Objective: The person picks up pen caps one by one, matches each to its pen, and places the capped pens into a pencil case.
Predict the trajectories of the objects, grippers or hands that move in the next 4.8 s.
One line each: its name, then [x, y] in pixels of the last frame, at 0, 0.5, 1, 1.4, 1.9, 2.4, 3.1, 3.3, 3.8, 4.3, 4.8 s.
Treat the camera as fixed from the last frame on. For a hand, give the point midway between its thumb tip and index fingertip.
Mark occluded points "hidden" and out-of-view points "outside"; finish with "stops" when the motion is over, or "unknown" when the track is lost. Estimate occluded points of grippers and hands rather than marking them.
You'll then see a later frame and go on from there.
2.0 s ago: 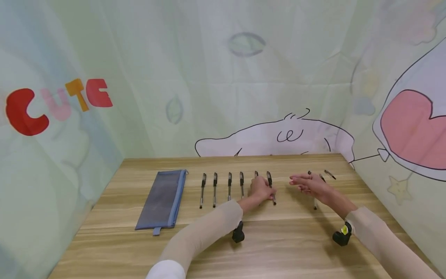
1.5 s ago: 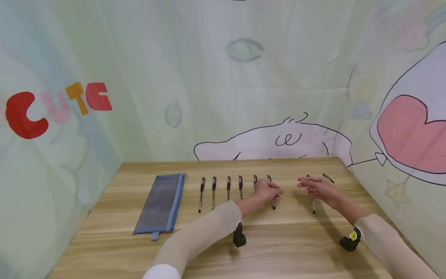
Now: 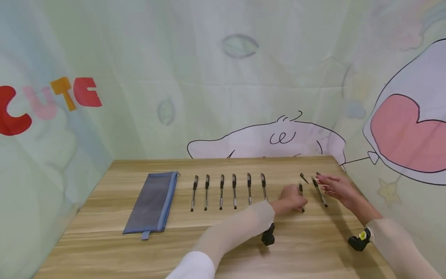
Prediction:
black gel pen: [302, 197] [284, 190] [249, 193] [231, 193] [232, 195] [236, 195] [245, 196] [247, 196] [251, 195] stops
clear pen cap with black clip: [304, 178] [304, 178] [304, 178] [304, 178] [298, 175] [295, 176] [267, 168] [262, 167] [257, 168] [256, 169] [254, 173]
left hand: [293, 201] [276, 191] [240, 192] [224, 193] [226, 196] [229, 196] [238, 196] [240, 197] [244, 196] stops
right hand: [307, 176] [299, 175] [299, 171] [299, 170] [291, 176] [288, 177] [257, 167] [253, 166] [248, 167] [246, 169] [245, 170]

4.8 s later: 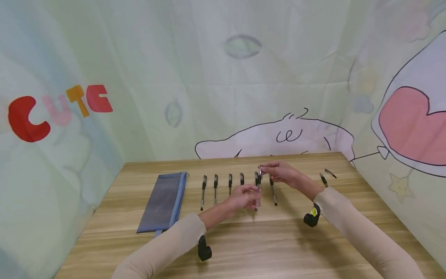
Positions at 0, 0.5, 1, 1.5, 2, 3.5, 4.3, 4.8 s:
black gel pen: [259, 191] [256, 192] [256, 192] [260, 190] [268, 187] [288, 188] stops
clear pen cap with black clip: [261, 170] [259, 175] [258, 174] [262, 173] [270, 172] [285, 174] stops
left hand: [252, 192] [250, 195] [251, 195] [253, 193] [261, 189] [284, 185] [319, 194] [319, 192]
right hand: [252, 169] [251, 173] [249, 172] [261, 172] [282, 175] [306, 186] [338, 184] [344, 188]

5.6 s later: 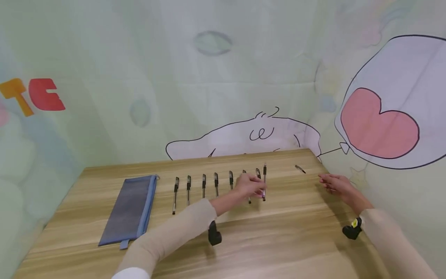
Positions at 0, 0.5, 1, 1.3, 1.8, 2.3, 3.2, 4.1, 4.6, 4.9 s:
black gel pen: [264, 183] [215, 189] [202, 193] [205, 196] [205, 197] [210, 195] [225, 197] [226, 196] [226, 196] [224, 192]
clear pen cap with black clip: [300, 169] [300, 169] [300, 169] [298, 169] [297, 168] [275, 158] [234, 168] [230, 173] stops
left hand: [258, 184] [210, 189] [196, 194] [198, 198] [199, 198] [205, 196] [219, 199] [221, 199] [221, 199] [219, 195]
right hand: [309, 175] [307, 170] [295, 168] [292, 168] [288, 169] [264, 159] [224, 168] [221, 175] stops

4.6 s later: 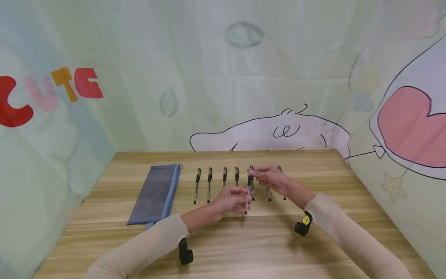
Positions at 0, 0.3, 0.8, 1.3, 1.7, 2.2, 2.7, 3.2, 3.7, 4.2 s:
black gel pen: [282, 184] [282, 184] [282, 184] [282, 184] [282, 184] [282, 184] [282, 184] [282, 184] [282, 184] [277, 195]
black gel pen: [248, 191] [247, 188] [249, 191] [244, 189] [243, 188] [251, 184] [276, 179] [292, 177] [298, 183] [298, 187]
clear pen cap with black clip: [251, 170] [252, 167] [251, 173] [247, 171] [245, 171] [254, 168] [277, 166] [291, 165] [294, 172] [295, 172]
left hand: [242, 195] [241, 190] [242, 194] [237, 192] [236, 189] [244, 185] [268, 181] [283, 179] [290, 187] [284, 181]
right hand: [241, 172] [241, 169] [242, 172] [253, 176] [265, 178] [284, 181] [295, 181] [301, 180] [306, 176] [305, 174]

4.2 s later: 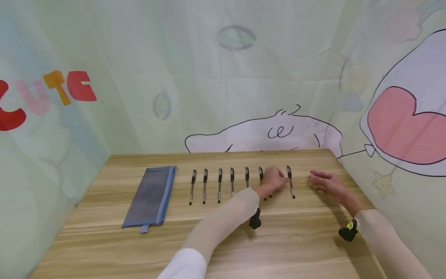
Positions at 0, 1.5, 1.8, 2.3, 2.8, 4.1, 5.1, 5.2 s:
black gel pen: [271, 195] [272, 182] stops
blue mesh pencil case: [151, 196] [151, 196] [151, 196] [151, 196] [151, 196] [153, 196] [158, 190] [159, 189]
left hand: [278, 181] [164, 165] [157, 170] [154, 177] [155, 181] [159, 191] [156, 182] [155, 181]
right hand: [299, 173] [279, 165] [268, 165] [265, 171] [265, 175] [258, 174] [229, 175] [222, 175]

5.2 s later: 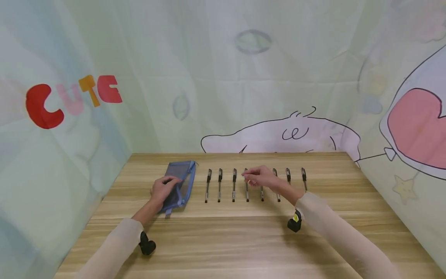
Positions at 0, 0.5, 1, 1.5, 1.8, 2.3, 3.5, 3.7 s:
black gel pen: [208, 186] [208, 186] [208, 185] [209, 185] [208, 186] [210, 179] [191, 183] [188, 183]
right hand: [236, 175] [210, 177] [201, 180] [200, 180] [198, 181] [201, 170] [185, 181] [181, 183]

